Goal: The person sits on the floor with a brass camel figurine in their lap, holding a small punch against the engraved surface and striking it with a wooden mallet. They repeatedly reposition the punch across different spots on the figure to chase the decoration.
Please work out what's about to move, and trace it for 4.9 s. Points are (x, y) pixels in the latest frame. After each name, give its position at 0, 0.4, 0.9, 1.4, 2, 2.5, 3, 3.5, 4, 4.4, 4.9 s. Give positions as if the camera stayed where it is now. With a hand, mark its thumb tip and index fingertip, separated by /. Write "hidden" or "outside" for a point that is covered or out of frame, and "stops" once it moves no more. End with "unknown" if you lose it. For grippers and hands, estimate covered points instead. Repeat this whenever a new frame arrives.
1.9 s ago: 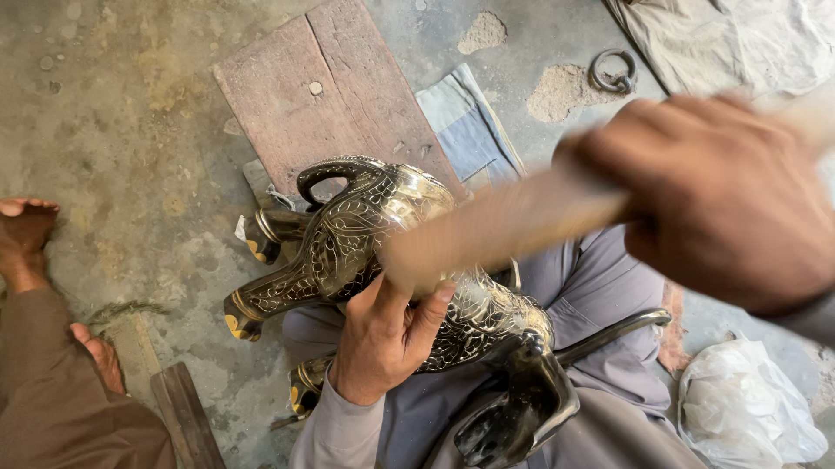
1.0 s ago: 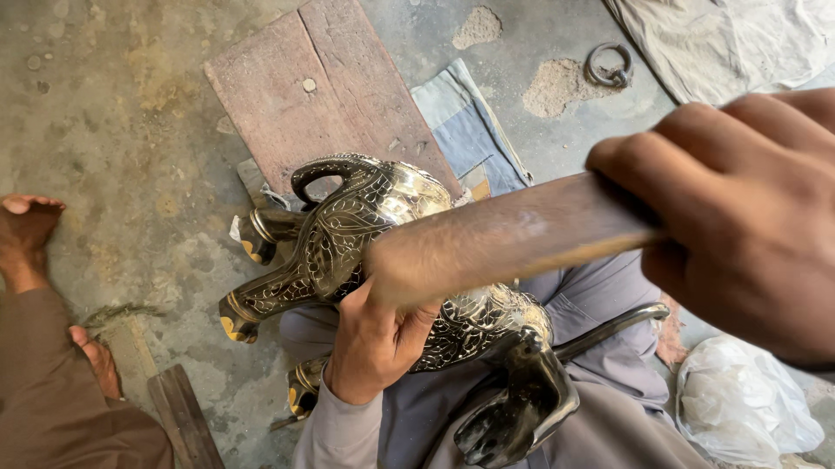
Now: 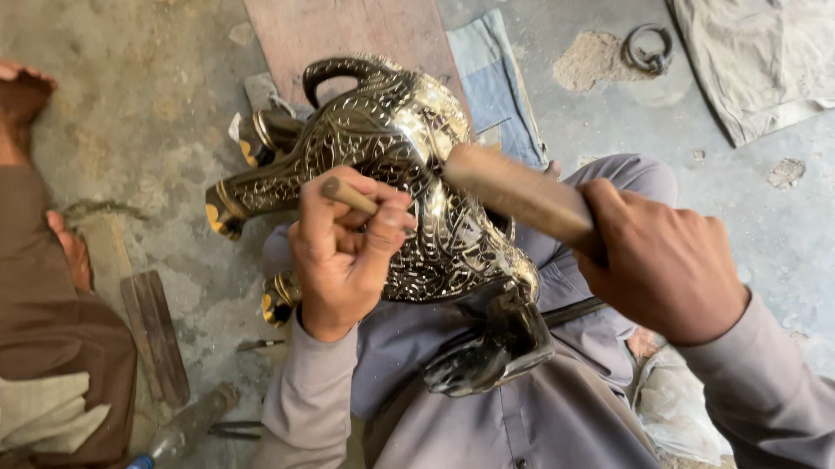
wooden mallet: (568, 216) (529, 165) (466, 144) (499, 140) (486, 168) (422, 138) (564, 75) (458, 97) (441, 109) (425, 164) (426, 173)
small metal punch: (359, 201) (411, 216) hidden hidden hidden (424, 217) (423, 219) (423, 223) (421, 228) (411, 230) (397, 233)
left hand: (395, 204)/(371, 187) (442, 214)/(419, 185) (438, 202)/(422, 189) (442, 209)/(431, 194) (438, 230)/(431, 202) (444, 218)/(427, 210) (443, 226)/(428, 206) (442, 231)/(428, 201) (442, 234)/(428, 210) (440, 231)/(432, 213) (437, 238)/(430, 212)
right hand: (587, 241)/(600, 205) (586, 191)/(569, 135) (581, 161)/(550, 96) (549, 116)/(533, 99) (580, 158)/(535, 115) (528, 167)/(508, 113) (534, 181)/(529, 155) (544, 178)/(517, 115) (541, 183)/(531, 138) (557, 180)/(536, 129) (545, 164)/(514, 112)

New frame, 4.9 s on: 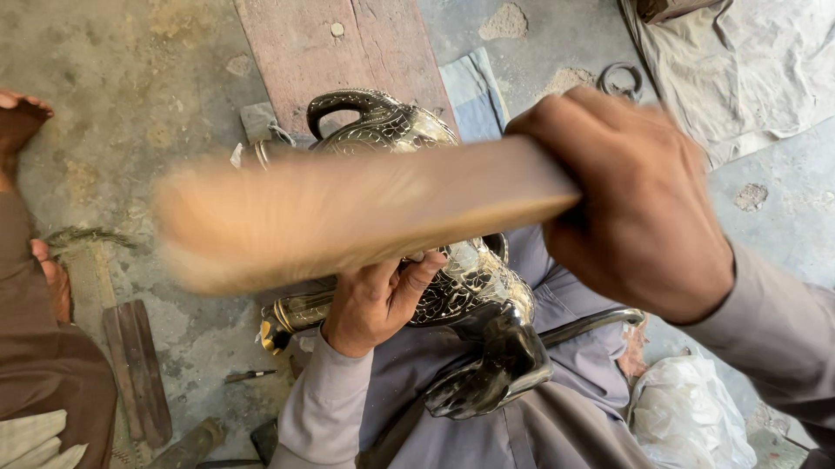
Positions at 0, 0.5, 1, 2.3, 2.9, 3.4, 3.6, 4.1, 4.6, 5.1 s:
wooden mallet: (431, 198) (556, 181) (626, 186) (522, 235) (436, 257) (465, 256) (414, 301) (433, 289) (388, 320) (374, 334)
small metal punch: (397, 256) (384, 259) (311, 341) hidden hidden hidden hidden hidden hidden hidden
left hand: (435, 261)/(429, 236) (420, 259)/(413, 252) (328, 336)/(307, 324) (437, 260)/(426, 241) (451, 258)/(438, 240) (460, 256)/(442, 230) (451, 266)/(438, 246) (460, 268)/(429, 255) (450, 277)/(431, 253) (443, 276)/(432, 249)
right hand: (543, 189)/(513, 142) (600, 179)/(592, 154) (604, 237)/(617, 226) (538, 201)/(507, 172) (565, 220)/(534, 183) (529, 233)/(501, 194) (553, 219)/(531, 191) (515, 239)/(504, 195) (520, 236)/(496, 202) (523, 235)/(491, 194)

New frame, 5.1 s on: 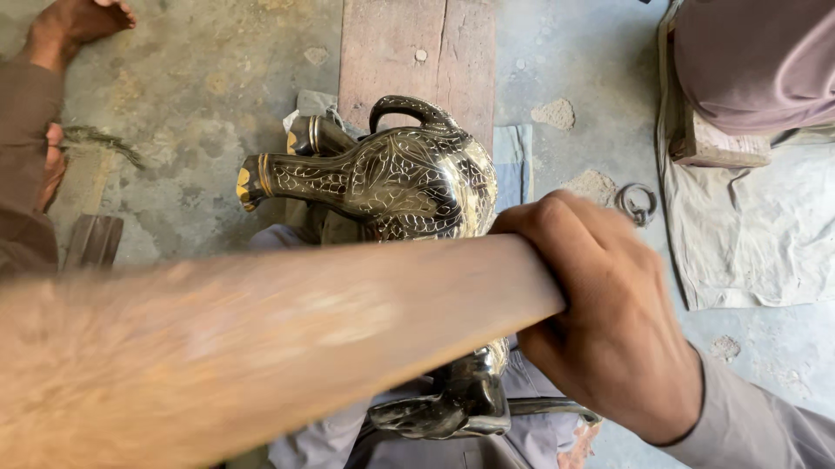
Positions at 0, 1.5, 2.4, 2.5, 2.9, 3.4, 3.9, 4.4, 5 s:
wooden mallet: (346, 323) (416, 314) (354, 348) (501, 304) (400, 303) (375, 314) (366, 333) (491, 295) (330, 319)
left hand: (421, 308)/(420, 278) (413, 309)/(406, 280) (384, 315)/(383, 287) (385, 318)/(384, 290) (385, 314)/(382, 285) (388, 318)/(385, 290) (393, 325)/(391, 299) (407, 322)/(401, 295) (412, 326)/(409, 297)
right hand: (519, 284)/(506, 232) (520, 268)/(519, 239) (513, 330)/(503, 266) (516, 290)/(507, 251) (514, 310)/(515, 261) (501, 310)/(498, 256) (485, 323)/(480, 241) (508, 278)/(493, 241) (501, 295)/(483, 240)

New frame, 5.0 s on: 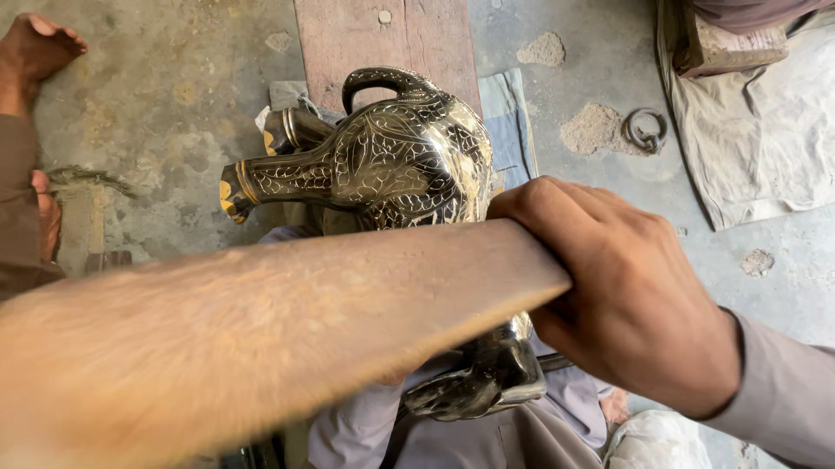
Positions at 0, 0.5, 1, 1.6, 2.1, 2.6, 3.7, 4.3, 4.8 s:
wooden mallet: (346, 319) (358, 320) (373, 294) (523, 258) (535, 256) (674, 233) (667, 231) (596, 125) (549, 186)
small metal punch: hidden hidden hidden hidden hidden (297, 316) (395, 196) (447, 202) (445, 219)
left hand: (434, 302)/(426, 275) (434, 298)/(429, 275) (435, 299)/(423, 279) (435, 304)/(429, 277) (391, 306)/(386, 292) (320, 312)/(299, 298) (425, 229)/(407, 200) (452, 235)/(449, 190) (451, 239)/(449, 207)
right hand: (517, 261)/(488, 208) (538, 265)/(511, 219) (531, 251)/(523, 218) (527, 242)/(527, 218) (596, 258)/(580, 214) (627, 261)/(631, 261) (635, 243)/(635, 251) (633, 188)/(663, 93) (606, 193)/(598, 135)

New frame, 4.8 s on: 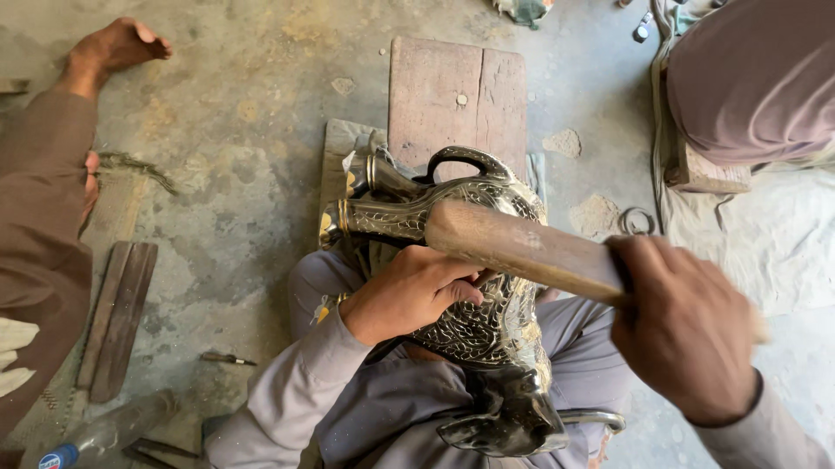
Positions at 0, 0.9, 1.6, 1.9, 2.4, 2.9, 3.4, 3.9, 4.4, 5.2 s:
wooden mallet: (581, 267) (568, 242) (569, 272) (536, 260) (644, 247) (634, 319) (697, 293) (625, 321) (686, 317) (707, 261)
small metal punch: (484, 276) (479, 279) (469, 287) (462, 288) (482, 279) (477, 291) (495, 281) (483, 287) (497, 272) (510, 270)
left hand: (487, 294)/(489, 267) (471, 298)/(484, 272) (466, 302)/(475, 277) (459, 303)/(471, 276) (477, 298)/(491, 270) (468, 302)/(491, 276) (482, 297)/(502, 266) (472, 299)/(494, 272) (483, 291)/(502, 258) (488, 286)/(510, 261)
right hand: (627, 282)/(628, 237) (601, 291)/(602, 248) (596, 284)/(593, 256) (588, 302)/(592, 256) (608, 319)/(632, 274) (646, 335)/(660, 288) (648, 331)/(696, 290) (644, 335)/(641, 284) (662, 339)/(696, 310) (642, 310)/(662, 269)

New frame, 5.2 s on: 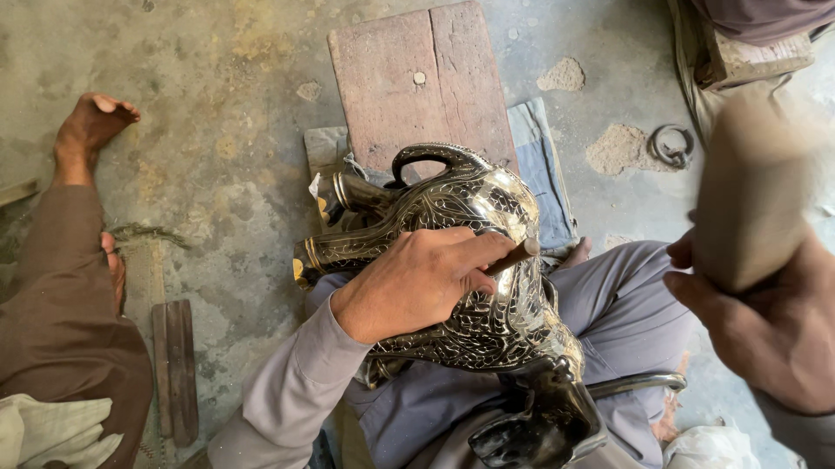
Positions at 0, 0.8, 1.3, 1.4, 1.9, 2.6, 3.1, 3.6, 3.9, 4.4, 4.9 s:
wooden mallet: (750, 195) (700, 197) (743, 177) (677, 218) (758, 187) (700, 242) (798, 159) (658, 244) (637, 209) (610, 190) (762, 100)
small metal punch: (513, 258) (515, 241) (522, 242) (522, 243) (520, 247) (521, 252) (506, 242) (493, 242) stops
left hand: (494, 280)/(510, 248) (504, 275)/(509, 234) (501, 269)/(515, 238) (500, 270)/(514, 237) (507, 273)/(522, 238) (498, 275)/(521, 242) (499, 274)/(499, 239) (491, 274)/(492, 233) (492, 272)/(495, 231) (487, 276)/(491, 237) (484, 269)/(487, 233)
right hand: (678, 267)/(695, 215) (675, 254)/(685, 204) (678, 257)/(697, 205) (693, 256)/(698, 207) (693, 262)/(711, 208) (705, 285)/(710, 231) (687, 244)/(696, 212) (703, 257)/(695, 212) (680, 254)/(695, 208) (618, 235)/(622, 207) (621, 234)/(632, 197)

